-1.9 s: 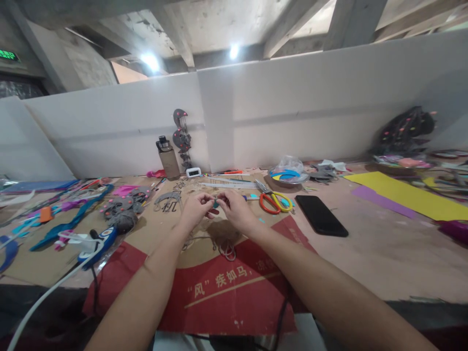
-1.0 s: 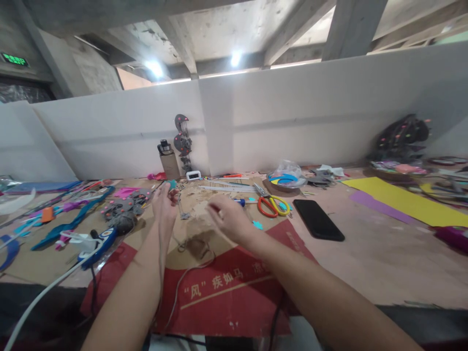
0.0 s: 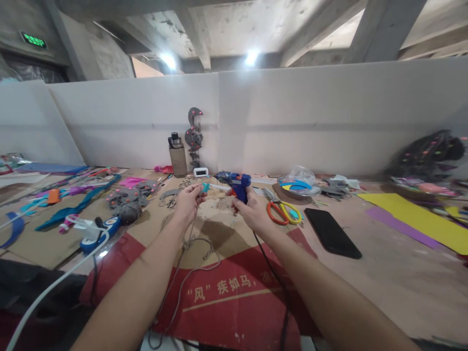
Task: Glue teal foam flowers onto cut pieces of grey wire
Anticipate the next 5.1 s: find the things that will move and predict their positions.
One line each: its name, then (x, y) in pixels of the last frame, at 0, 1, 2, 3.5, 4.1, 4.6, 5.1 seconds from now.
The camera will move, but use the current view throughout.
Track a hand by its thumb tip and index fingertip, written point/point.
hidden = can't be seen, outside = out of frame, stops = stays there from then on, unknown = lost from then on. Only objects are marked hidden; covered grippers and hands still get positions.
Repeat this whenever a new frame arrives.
blue hot glue gun: (235, 182) (226, 191) (227, 191) (228, 191) (227, 191) (227, 192) (230, 203)
right hand: (235, 199)/(231, 190) (227, 202)/(226, 198) (228, 202)/(227, 198) (227, 202)/(227, 198) (227, 203)/(226, 198) (227, 203)/(226, 196) (233, 210)/(234, 212)

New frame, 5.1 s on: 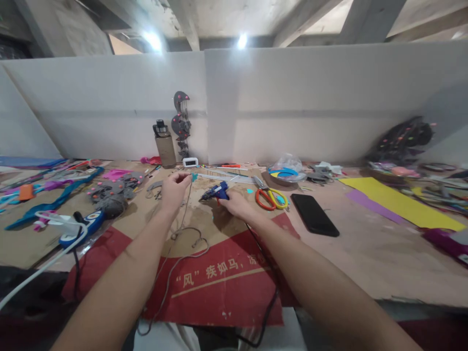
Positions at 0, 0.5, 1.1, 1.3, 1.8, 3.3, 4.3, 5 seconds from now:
teal foam flower on grey wire: (194, 177) (205, 184) (213, 189) (215, 188) (215, 188) (217, 191) stops
left hand: (193, 176)/(192, 176) (206, 186)/(207, 184) (213, 188)/(212, 185) (214, 188)/(214, 186) (215, 187)/(213, 187) (217, 189)/(217, 189) (216, 188)/(214, 191) (216, 189)/(214, 192)
right hand: (221, 199)/(223, 201) (215, 186)/(219, 187) (217, 187)/(219, 189) (219, 186)/(219, 189) (218, 187)/(219, 191) (219, 186)/(220, 193) (218, 189)/(219, 195) (217, 189)/(218, 192)

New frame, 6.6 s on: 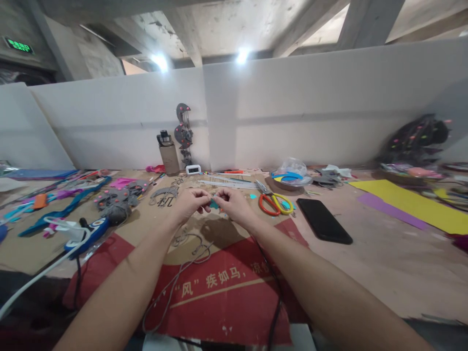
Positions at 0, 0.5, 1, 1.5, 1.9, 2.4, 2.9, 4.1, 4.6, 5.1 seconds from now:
teal foam flower on grey wire: (213, 203) (212, 203) (214, 201) (212, 204) (213, 204) (214, 203) (213, 203) (216, 199) (207, 190) (179, 173)
left hand: (213, 198)/(212, 202) (212, 201)/(210, 205) (215, 198)/(213, 205) (213, 200)/(211, 205) (213, 199)/(209, 204) (214, 199)/(208, 203) (211, 198)/(207, 201) (216, 195)/(215, 196) (206, 186)/(203, 188) (177, 172)/(176, 174)
right hand: (214, 197)/(217, 201) (214, 199)/(216, 202) (215, 198)/(219, 201) (213, 199)/(216, 203) (213, 199)/(217, 203) (214, 198)/(217, 202) (213, 197)/(217, 201) (218, 192)/(220, 196) (214, 199)/(214, 199) (197, 219)/(194, 224)

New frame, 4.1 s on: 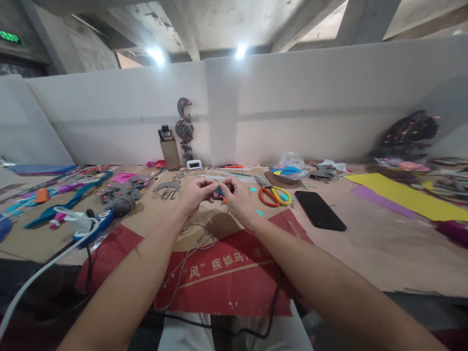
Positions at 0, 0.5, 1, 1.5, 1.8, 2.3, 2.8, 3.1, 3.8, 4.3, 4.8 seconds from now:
teal foam flower on grey wire: (219, 190) (210, 181) (183, 165) (194, 168) stops
blue hot glue gun: (218, 197) (218, 197) (218, 197) (221, 195) (226, 168) (221, 167) (216, 171) stops
left hand: (219, 185)/(218, 187) (209, 178)/(206, 180) (181, 165)/(180, 167) (190, 167)/(189, 169) stops
right hand: (221, 183)/(222, 187) (217, 190)/(216, 190) (202, 207)/(199, 213) (228, 204)/(229, 201) (232, 183)/(235, 175) (222, 180)/(221, 177) (219, 185)/(216, 181) stops

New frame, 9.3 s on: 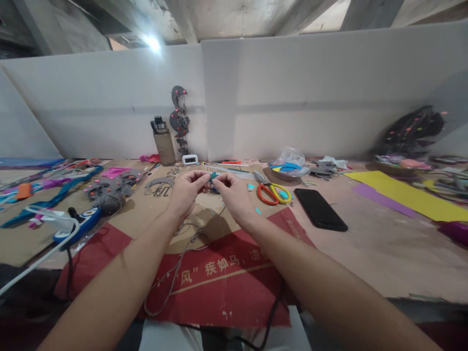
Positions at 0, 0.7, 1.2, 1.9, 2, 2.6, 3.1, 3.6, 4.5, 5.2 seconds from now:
right hand: (215, 180)/(215, 184) (214, 179)/(220, 176) (216, 179)/(217, 180) stops

